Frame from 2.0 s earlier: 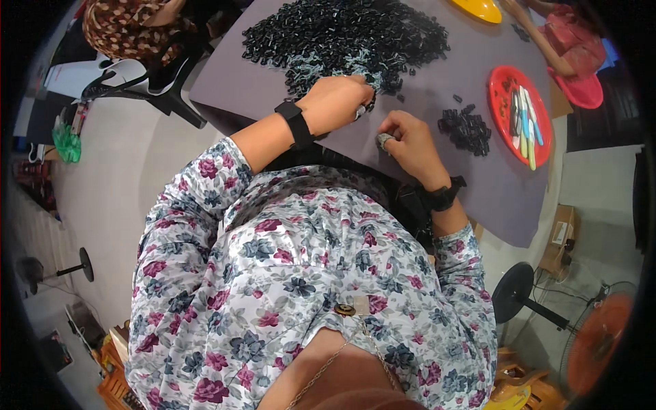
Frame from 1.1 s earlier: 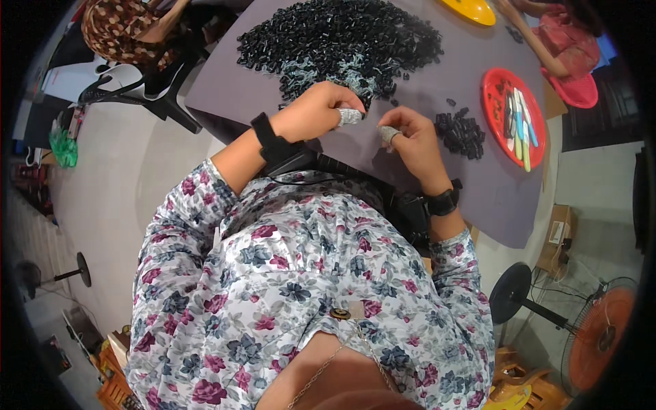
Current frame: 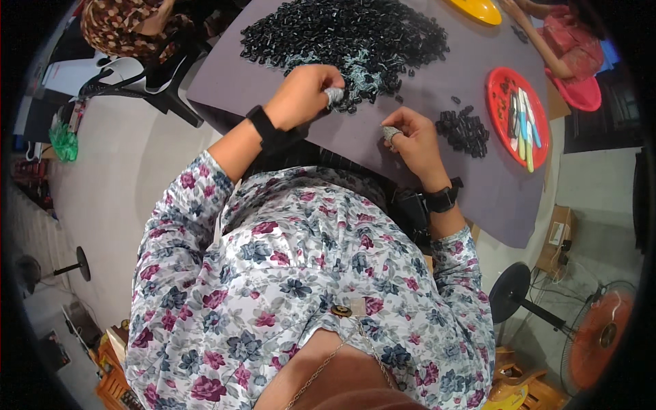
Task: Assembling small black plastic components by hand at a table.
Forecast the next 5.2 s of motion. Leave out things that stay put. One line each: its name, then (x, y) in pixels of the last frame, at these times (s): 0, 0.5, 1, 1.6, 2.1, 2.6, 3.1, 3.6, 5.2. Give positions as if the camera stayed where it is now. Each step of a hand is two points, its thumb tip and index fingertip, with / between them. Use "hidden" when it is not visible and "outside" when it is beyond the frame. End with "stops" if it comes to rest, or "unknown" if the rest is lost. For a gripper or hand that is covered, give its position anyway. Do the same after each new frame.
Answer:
left hand: (329, 95)/(340, 86) (283, 80)/(283, 67) (298, 77)/(305, 66) (284, 103)/(294, 89) (272, 96)/(285, 82) (292, 89)/(308, 75) (266, 82)/(280, 66) (282, 83)/(293, 72) (308, 97)/(316, 91)
right hand: (389, 132)/(386, 126) (390, 133)/(386, 127) (395, 135)/(390, 128) (397, 137)/(390, 131) (401, 144)/(393, 136) (404, 144)/(396, 136) (404, 144)/(396, 136) (409, 146)/(403, 138) (408, 146)/(402, 136)

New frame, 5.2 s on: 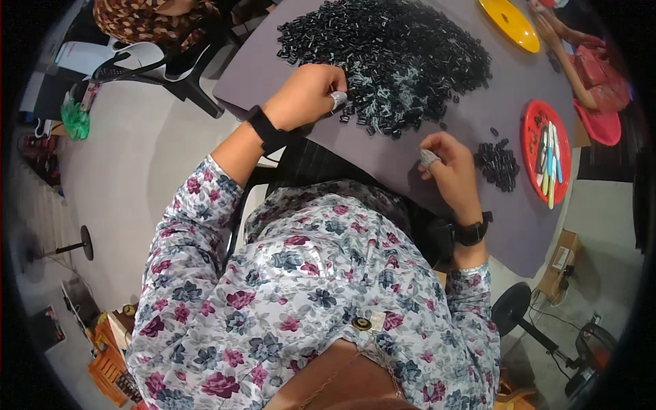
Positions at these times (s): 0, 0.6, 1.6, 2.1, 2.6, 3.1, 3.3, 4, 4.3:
left hand: (333, 99)/(341, 93) (366, 106)/(374, 105) (373, 111)/(374, 114) (370, 126)/(376, 124) (369, 142)/(372, 144) (359, 115)/(361, 117) (358, 119)/(360, 121) (374, 121)/(375, 123) (376, 122)/(380, 124)
right hand: (428, 159)/(423, 149) (398, 132)/(391, 120) (393, 130)/(386, 119) (388, 134)/(383, 124) (397, 145)/(393, 128) (421, 130)/(414, 117) (400, 135)/(395, 123) (403, 137)/(398, 129) (399, 127)/(398, 121)

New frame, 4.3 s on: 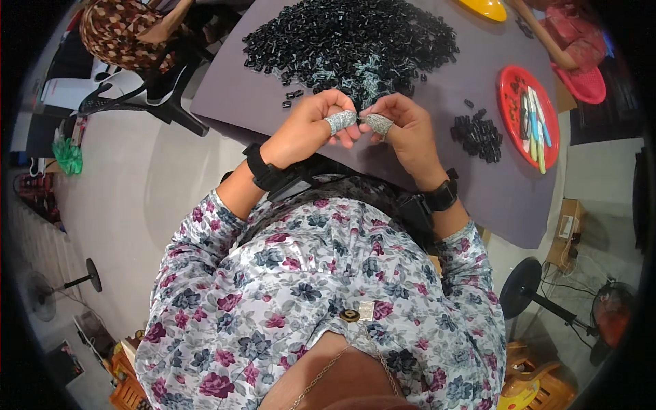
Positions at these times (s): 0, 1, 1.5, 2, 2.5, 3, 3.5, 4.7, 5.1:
left hand: (350, 114)/(354, 115) (350, 115)/(353, 115) (351, 117)/(356, 117) (349, 119)/(359, 115) (348, 127)/(363, 106) (352, 152)/(374, 128) (348, 112)/(359, 94) (361, 124)/(388, 115) (373, 118)/(388, 110)
right hand: (373, 115)/(371, 109) (373, 119)/(368, 112) (374, 118)/(367, 111) (371, 128)/(364, 112) (365, 139)/(356, 120) (367, 157)/(371, 146) (406, 143)/(418, 140) (409, 116)/(398, 102) (415, 123)/(408, 111)

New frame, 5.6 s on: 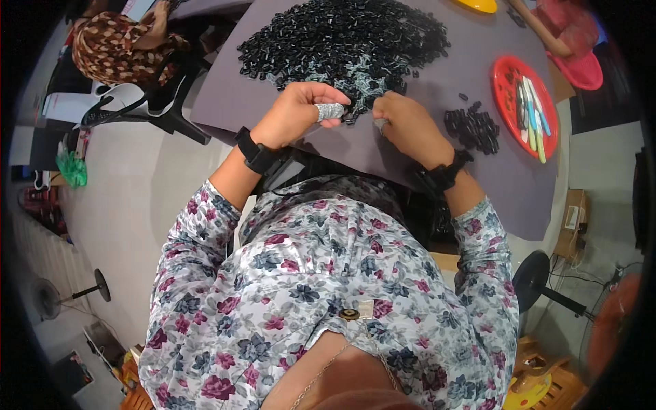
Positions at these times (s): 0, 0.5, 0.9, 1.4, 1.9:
small black plastic buckle: (347, 108) (360, 110) (356, 111) (362, 111) (364, 109)
left hand: (329, 111)/(345, 103) (348, 110)/(359, 107) (343, 103)/(351, 105) (350, 111)/(357, 113) (354, 116)/(359, 114)
right hand: (386, 120)/(381, 113) (380, 122)/(375, 111) (377, 121)/(370, 108) (370, 122)/(365, 106) (371, 122)/(366, 104)

